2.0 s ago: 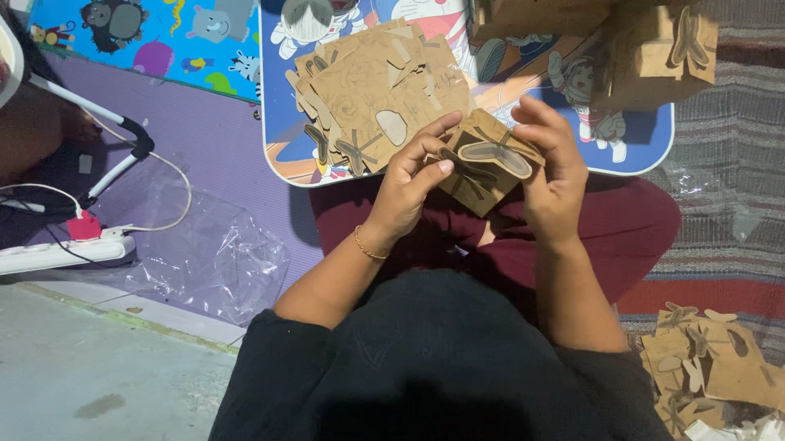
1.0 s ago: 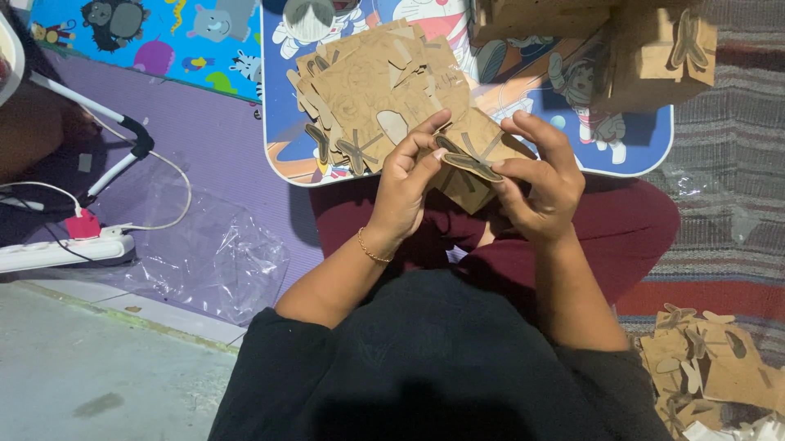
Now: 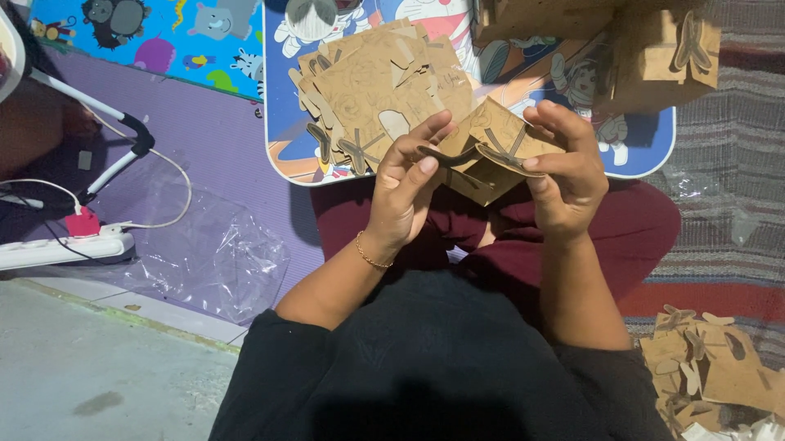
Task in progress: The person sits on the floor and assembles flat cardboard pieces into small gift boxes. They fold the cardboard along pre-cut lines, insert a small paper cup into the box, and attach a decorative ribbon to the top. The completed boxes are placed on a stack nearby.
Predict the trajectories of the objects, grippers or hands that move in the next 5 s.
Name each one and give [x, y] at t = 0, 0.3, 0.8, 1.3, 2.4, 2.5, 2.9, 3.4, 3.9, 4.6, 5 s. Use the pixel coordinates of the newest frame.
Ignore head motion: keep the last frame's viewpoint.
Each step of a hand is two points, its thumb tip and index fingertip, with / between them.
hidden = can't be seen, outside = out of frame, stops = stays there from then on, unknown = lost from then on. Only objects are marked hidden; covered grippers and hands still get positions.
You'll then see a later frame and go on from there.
brown cardboard gift box with bow: [486, 153] [484, 156] [481, 160] [478, 168] [475, 169] [473, 168] [468, 166] [455, 158] [446, 144] [456, 140] [450, 144]
left hand: [436, 160]/[437, 156] [436, 152]/[436, 149] [440, 153]/[439, 154] [457, 183]/[457, 177] [456, 166]/[450, 161] [452, 162]/[450, 158] [450, 157]/[438, 148] [439, 150]/[436, 142] [441, 142]/[439, 139] [456, 157]/[443, 162] [442, 157]/[430, 166]
right hand: [532, 178]/[525, 165] [525, 177]/[521, 165] [514, 186]/[510, 171] [512, 189]/[503, 175] [506, 196]/[495, 187] [503, 195]/[494, 186] [507, 192]/[486, 183] [462, 182]/[463, 160] [468, 146]/[473, 133] [474, 146]/[479, 156] [471, 147]/[478, 157]

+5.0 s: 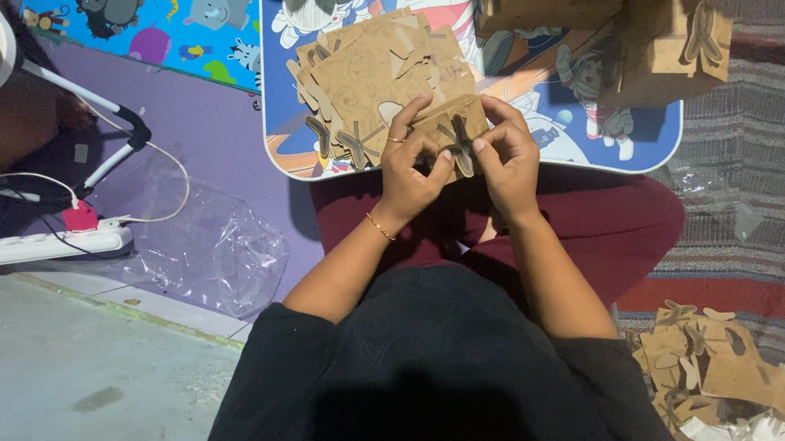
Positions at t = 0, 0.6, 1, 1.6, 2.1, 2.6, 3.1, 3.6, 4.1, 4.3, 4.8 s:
brown cardboard gift box with bow: [454, 137] [454, 141] [456, 145] [456, 149] [448, 120] [439, 86] [455, 74] [483, 78] [503, 107] [535, 114] [570, 117]
left hand: [445, 150]/[433, 159] [446, 140]/[437, 143] [456, 150]/[446, 150] [450, 148]/[440, 140] [439, 122]/[421, 86] [433, 78]/[414, 49] [448, 64]/[435, 39] [471, 68]/[461, 42] [479, 109]/[477, 73] [515, 118]/[514, 74] [536, 130]/[538, 79]
right hand: [475, 139]/[482, 150] [467, 149]/[473, 142] [471, 139]/[483, 124] [466, 144]/[484, 99] [459, 133]/[480, 73] [452, 129]/[474, 56] [475, 120]/[487, 59] [507, 107]/[511, 67] [513, 151]/[538, 95] [541, 152]/[568, 103] [528, 182]/[601, 116]

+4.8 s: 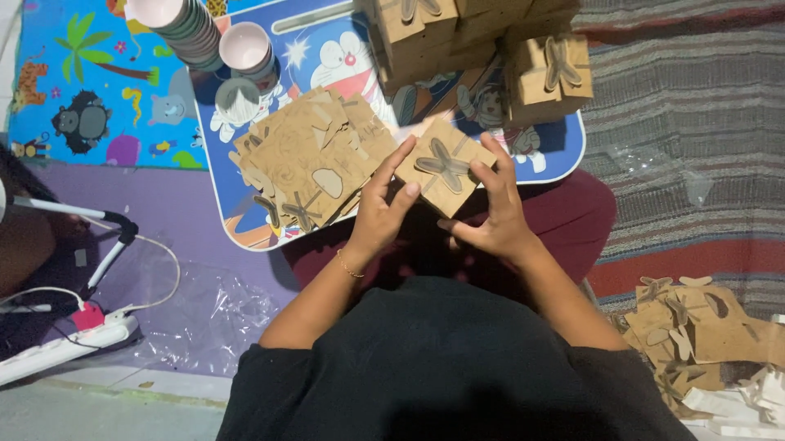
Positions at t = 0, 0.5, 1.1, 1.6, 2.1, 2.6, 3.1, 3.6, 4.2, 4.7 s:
brown cardboard gift box with bow: [445, 167] [574, 59] [560, 45] stops
brown cardboard box blank with window: [314, 154] [314, 154] [314, 154] [316, 155] [317, 157] [292, 144] [328, 127] [350, 114] [361, 115] [364, 115]
left hand: [419, 184]/[413, 140] [382, 181]/[381, 153] [295, 129]/[267, 95] [291, 150]/[252, 120] [263, 140]/[251, 127] [234, 134]/[231, 118] [249, 136]/[238, 110] [344, 147]/[244, 97] [348, 140]/[257, 96] [344, 158]/[267, 92]
right hand: [438, 221]/[470, 161] [528, 112]/[620, 63] [517, 119]/[587, 95] [342, 197]/[345, 142] [351, 187]/[350, 148] [358, 161]/[385, 93] [369, 152]/[396, 81] [387, 144]/[415, 80] [413, 144]/[434, 93] [406, 151]/[420, 102]

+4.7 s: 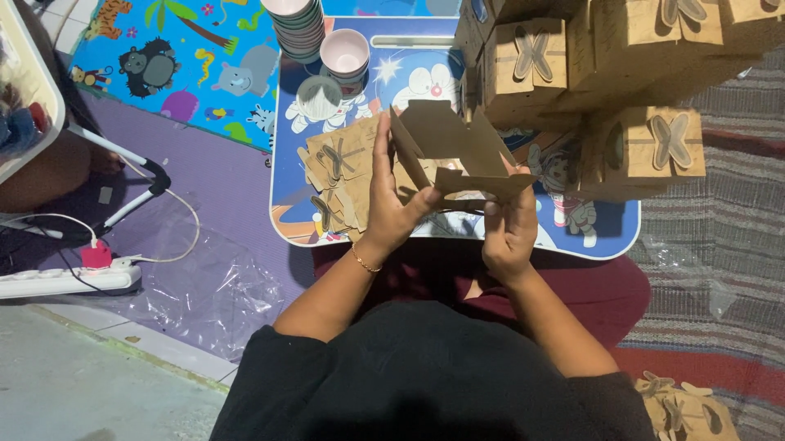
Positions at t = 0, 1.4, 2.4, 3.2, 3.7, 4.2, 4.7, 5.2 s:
brown cardboard box blank with window: [457, 157] [488, 195] [489, 194] [490, 179] [499, 184] [493, 170] [487, 169] [494, 171]
left hand: [441, 199]/[381, 113] [458, 236]/[441, 133] [457, 196]/[433, 183] [457, 181]/[452, 105] [471, 210]/[467, 108] [460, 182]/[467, 119] [442, 153]/[449, 100] [448, 156]/[467, 105]
right hand: [489, 203]/[525, 166] [493, 231]/[513, 169] [485, 203]/[520, 163] [483, 222]/[519, 177] [483, 236]/[512, 191] [505, 200]/[577, 134] [482, 215]/[492, 201] [498, 190]/[518, 180]

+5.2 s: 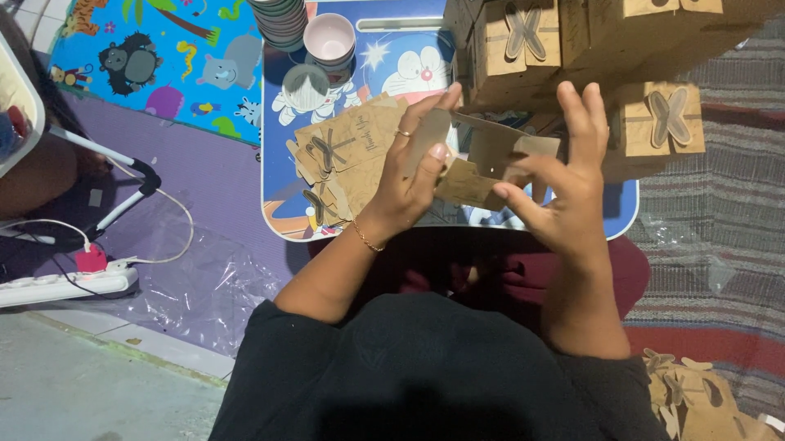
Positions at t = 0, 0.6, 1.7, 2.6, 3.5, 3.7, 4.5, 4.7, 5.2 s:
brown cardboard box blank with window: [486, 159] [482, 160] [476, 163] [508, 149] [481, 154] [485, 158] [474, 171] stops
left hand: [438, 146]/[455, 91] [439, 147]/[447, 92] [457, 161]/[448, 98] [466, 178]/[433, 113] [449, 170]/[433, 118] [455, 175]/[437, 120] [457, 174]/[444, 102] [452, 167]/[441, 101] [457, 169]/[452, 103]
right hand: [491, 178]/[511, 167] [496, 185]/[564, 106] [494, 195]/[544, 118] [516, 186]/[581, 124] [669, 312]/[729, 231] [575, 240]/[618, 185] [508, 180]/[511, 171] [515, 176]/[510, 166] [515, 187]/[502, 183]

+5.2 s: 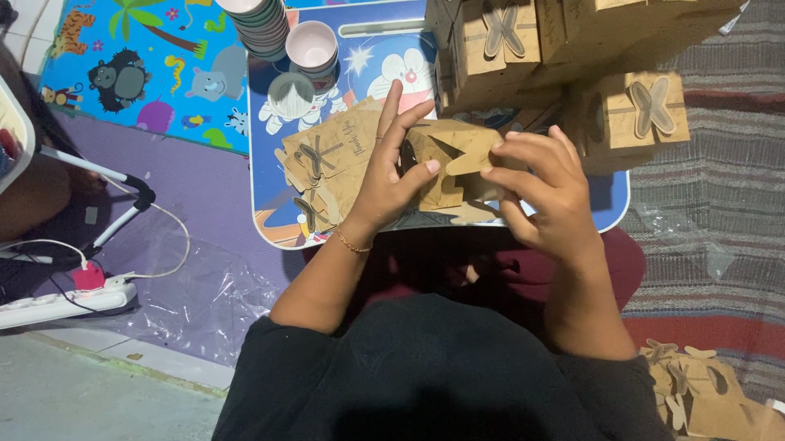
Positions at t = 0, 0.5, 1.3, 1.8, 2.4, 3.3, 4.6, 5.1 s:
brown cardboard box blank with window: [457, 168] [461, 163] [466, 164] [449, 172] [457, 172] [487, 214] [462, 243] [442, 232]
left hand: [440, 168]/[432, 104] [444, 166]/[435, 106] [445, 170]/[432, 106] [426, 177]/[412, 118] [444, 181]/[432, 119] [483, 233]/[485, 174] [413, 263]/[371, 184] [443, 314]/[439, 269]
right hand: [499, 184]/[485, 180] [494, 189]/[489, 174] [526, 195]/[531, 164] [596, 192]/[668, 138] [478, 191]/[477, 173] [498, 230]/[513, 186] [513, 276]/[528, 260] [490, 273]/[511, 261]

